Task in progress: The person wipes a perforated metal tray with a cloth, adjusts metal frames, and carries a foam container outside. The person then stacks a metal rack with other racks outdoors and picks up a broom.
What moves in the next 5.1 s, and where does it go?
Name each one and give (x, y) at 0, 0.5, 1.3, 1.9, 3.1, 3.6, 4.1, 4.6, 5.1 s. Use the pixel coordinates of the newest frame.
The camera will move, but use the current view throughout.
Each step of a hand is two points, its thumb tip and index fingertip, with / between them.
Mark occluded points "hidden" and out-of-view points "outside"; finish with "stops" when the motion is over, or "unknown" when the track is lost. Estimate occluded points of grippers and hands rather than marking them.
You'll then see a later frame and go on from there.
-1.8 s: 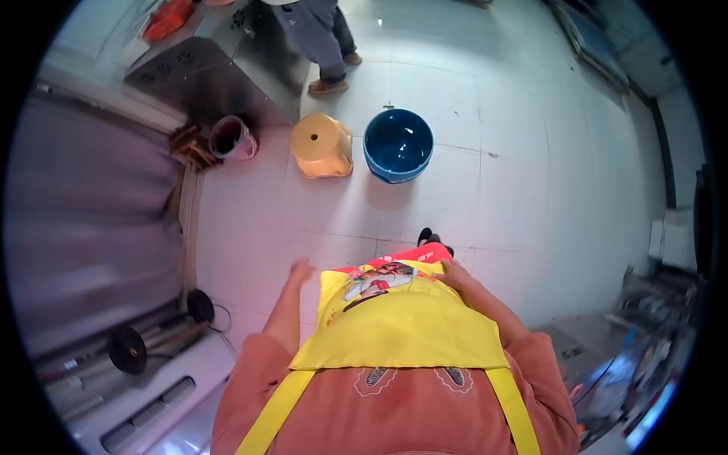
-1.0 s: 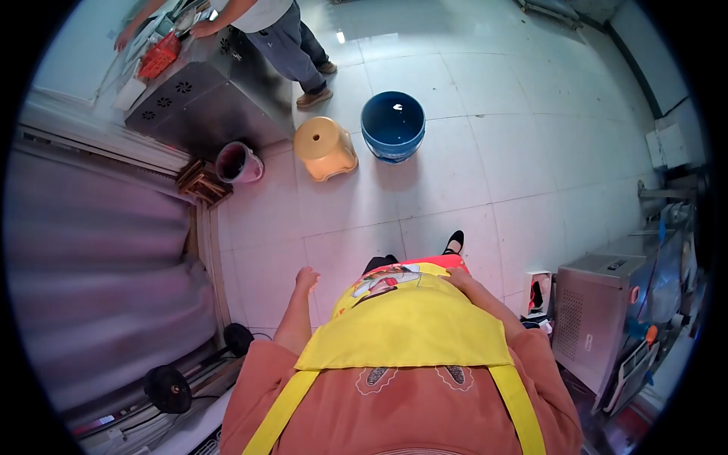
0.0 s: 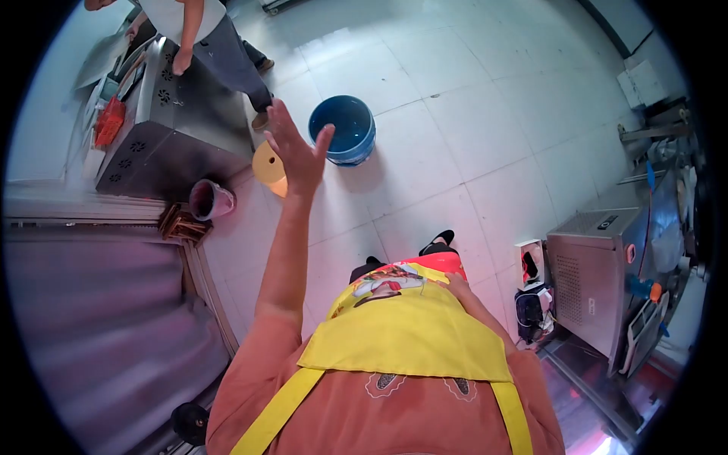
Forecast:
left hand: (334, 126)/(283, 102) (390, 185)/(387, 187) (619, 145)/(618, 143) (567, 116)/(564, 114) (573, 32)/(570, 29) (523, 8)/(524, 10) outside outside outside
right hand: (437, 283)/(447, 274) (516, 234)/(519, 228) (606, 219)/(604, 224) (652, 230)/(657, 233) (621, 102)/(621, 103) (582, 10)/(581, 11) (597, 16)/(598, 17) outside outside

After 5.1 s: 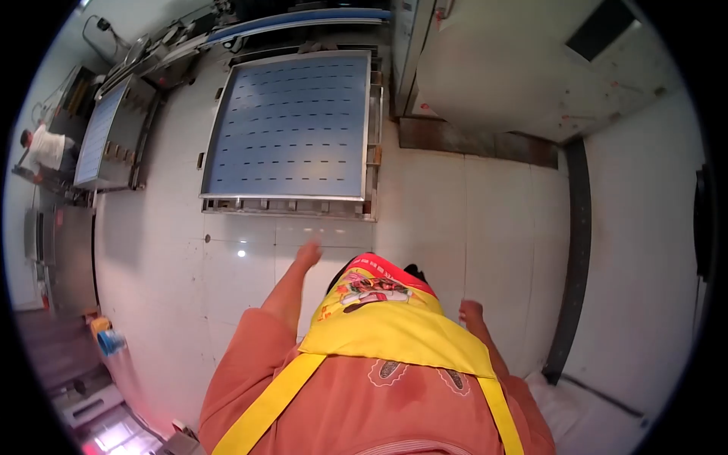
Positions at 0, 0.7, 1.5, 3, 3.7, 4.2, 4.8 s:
gray-brown cloth: hidden hidden (308, 32) (297, 110) (330, 200) (277, 319) (201, 361)
left hand: (320, 251)/(317, 245) (374, 116)/(370, 115) (363, 159)/(363, 163) (275, 100)/(279, 104) (337, 225)/(313, 210) (234, 363)/(235, 352) (185, 404)/(183, 400)
right hand: (461, 300)/(461, 302) (419, 107)/(420, 109) (332, 37)/(334, 39) (356, 90)/(351, 96) (327, 194)/(322, 203) (274, 283)/(287, 314) (169, 336)/(172, 336)

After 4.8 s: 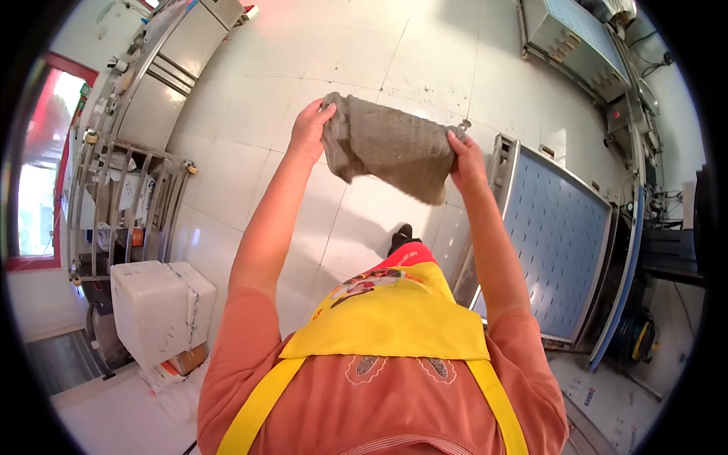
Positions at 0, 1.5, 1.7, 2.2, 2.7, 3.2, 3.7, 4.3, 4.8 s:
gray-brown cloth: (389, 146) (546, 85) (541, 107) (532, 116) (536, 148) (538, 149) (544, 150) (545, 148) (564, 107)
blue perforated metal tray: (552, 245) (552, 245) (552, 245) (552, 245) (547, 228) (546, 228) (545, 222) (547, 232) (539, 250)
left hand: (333, 104)/(336, 97) (554, 37)/(555, 38) (591, 79)/(589, 79) (602, 158)/(598, 152) (593, 186)/(590, 183) (595, 186)/(594, 183) (595, 187)/(595, 186) (595, 185)/(595, 181) (563, 107)/(555, 110)
right hand: (452, 134)/(446, 132) (560, 78)/(556, 79) (556, 96)/(550, 95) (547, 138)/(538, 133) (538, 151)/(538, 151) (538, 149)/(540, 151) (545, 151)/(546, 152) (539, 149)/(538, 149) (548, 107)/(556, 107)

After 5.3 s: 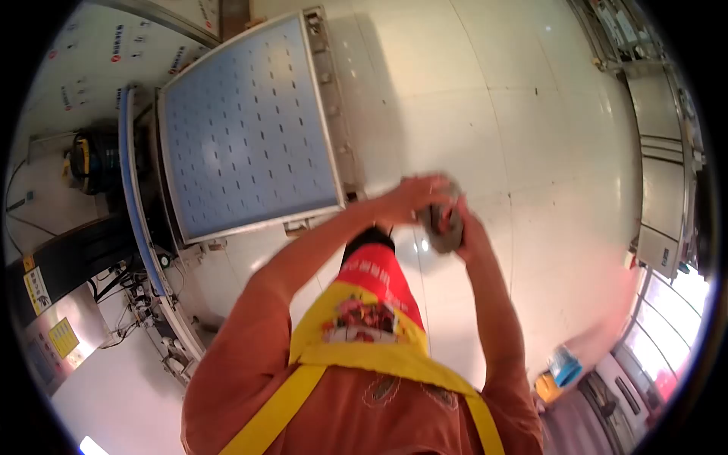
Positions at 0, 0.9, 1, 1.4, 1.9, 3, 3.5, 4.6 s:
gray-brown cloth: (441, 221) outside outside outside outside (316, 22) (318, 17) (327, 31)
blue perforated metal tray: (245, 134) (245, 134) (245, 134) (245, 134) (245, 134) (264, 129) (264, 130) (260, 147)
low wheeled metal cart frame: (262, 136) (262, 136) (262, 136) (262, 136) (262, 136) (317, 122) (316, 123) (283, 142)
left hand: (419, 224)/(448, 202) outside outside outside (324, 24)/(332, 26) (321, 37)/(322, 41) (322, 39)/(322, 42) (311, 32)/(315, 36)
right hand: (467, 197)/(450, 215) outside outside outside outside (338, 23)/(332, 22) (339, 10)/(334, 7) outside

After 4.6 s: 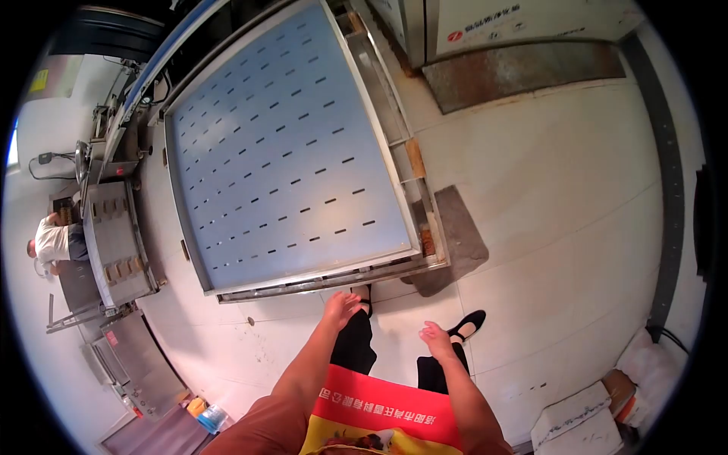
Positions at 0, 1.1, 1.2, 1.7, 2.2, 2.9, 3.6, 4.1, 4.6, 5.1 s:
left hand: (348, 294)/(349, 292) outside outside outside outside outside outside outside stops
right hand: (420, 335)/(426, 323) (474, 353)/(484, 363) (463, 353)/(472, 353) (315, 453)/(318, 449) (261, 442)/(265, 444) outside outside outside outside outside

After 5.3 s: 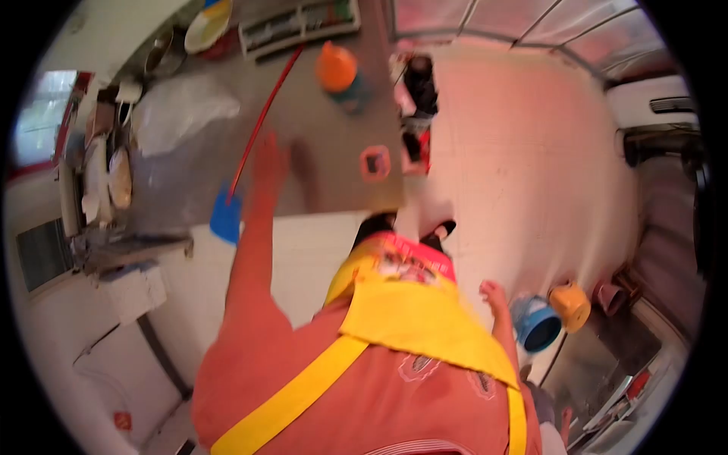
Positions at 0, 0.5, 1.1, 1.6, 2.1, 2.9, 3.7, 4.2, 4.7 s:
clear plastic door curtain panel: (500, 18) (500, 18) (500, 18) hidden hidden outside hidden hidden hidden
clear plastic door curtain panel: (557, 23) (557, 23) (557, 23) (557, 23) hidden (655, 70) (655, 70) hidden hidden
left hand: (285, 151)/(273, 136) (502, 157)/(496, 157) (546, 49)/(542, 50) outside unknown
right hand: (482, 286)/(481, 284) (549, 220)/(547, 221) (590, 162)/(591, 165) (609, 69)/(608, 70) outside outside outside unknown

